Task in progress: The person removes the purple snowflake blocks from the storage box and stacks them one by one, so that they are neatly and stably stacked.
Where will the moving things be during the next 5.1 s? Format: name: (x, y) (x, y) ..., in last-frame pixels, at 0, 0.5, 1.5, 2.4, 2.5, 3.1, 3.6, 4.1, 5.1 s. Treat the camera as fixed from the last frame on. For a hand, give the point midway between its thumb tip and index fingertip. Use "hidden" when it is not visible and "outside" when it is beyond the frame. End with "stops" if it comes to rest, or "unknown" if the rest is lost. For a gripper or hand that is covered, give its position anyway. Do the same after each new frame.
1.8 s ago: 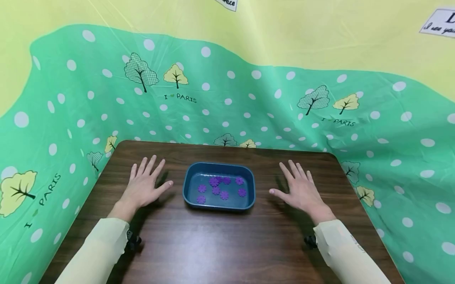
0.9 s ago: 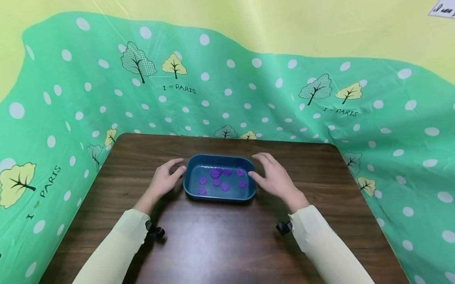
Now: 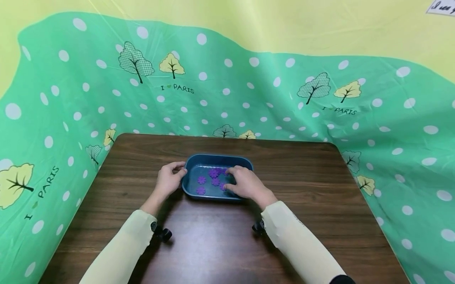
purple snowflake block: (223, 185) (223, 185) (222, 186) (226, 180) (229, 179) (240, 173) (257, 171) (271, 176) (279, 181)
right hand: (231, 181) (226, 186) (227, 188) (230, 181) (232, 180) (244, 175) (263, 172) (277, 177) (285, 182)

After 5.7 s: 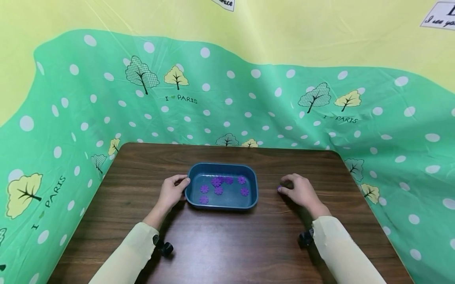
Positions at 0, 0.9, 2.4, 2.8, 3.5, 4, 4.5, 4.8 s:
purple snowflake block: (219, 190) (219, 190) (219, 190) (220, 192) (222, 193) (224, 190) (233, 181) (245, 176)
right hand: (288, 185) (258, 176) (225, 195) (226, 194) (226, 195) (228, 192) (238, 183) (250, 178)

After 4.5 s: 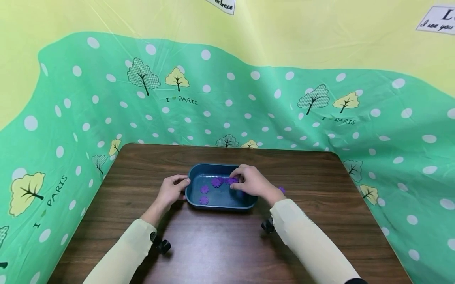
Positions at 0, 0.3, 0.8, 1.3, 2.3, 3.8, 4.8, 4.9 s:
purple snowflake block: (233, 181) (244, 177) (265, 176) (278, 184) (280, 189) stops
right hand: (238, 184) (250, 178) (271, 179) (284, 185) (286, 190) (277, 178) (238, 173) (234, 175)

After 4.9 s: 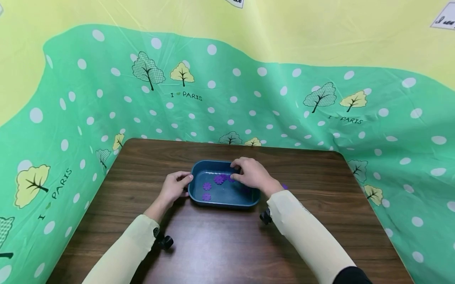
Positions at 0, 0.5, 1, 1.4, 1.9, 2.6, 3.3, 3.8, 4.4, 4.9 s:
purple snowflake block: (219, 179) (219, 179) (219, 179) (219, 180) (220, 179) (229, 174) (252, 168) (272, 171) (283, 182) (284, 187)
right hand: (238, 173) (225, 178) (223, 181) (223, 182) (224, 180) (234, 175) (257, 170) (278, 173) (289, 183) (291, 188)

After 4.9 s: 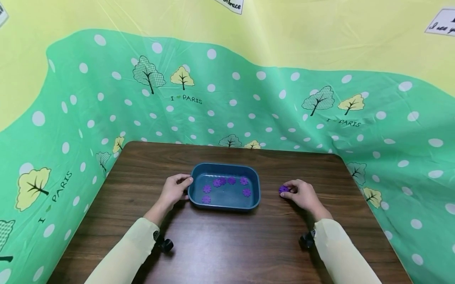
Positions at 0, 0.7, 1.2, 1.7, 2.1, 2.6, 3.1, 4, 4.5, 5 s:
right hand: (291, 191) (290, 191) (289, 187) (273, 175) (253, 173) (233, 176) (223, 181) (223, 187) stops

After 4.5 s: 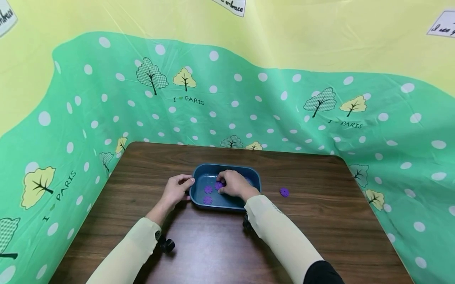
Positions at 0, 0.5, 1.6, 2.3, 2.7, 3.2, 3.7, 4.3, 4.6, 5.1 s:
purple snowflake block: (219, 186) (220, 185) (235, 179) (268, 178) (283, 183) (286, 190) stops
right hand: (224, 187) (224, 187) (241, 180) (274, 179) (289, 185) (294, 191) (293, 193) (292, 189) (288, 183) (278, 178)

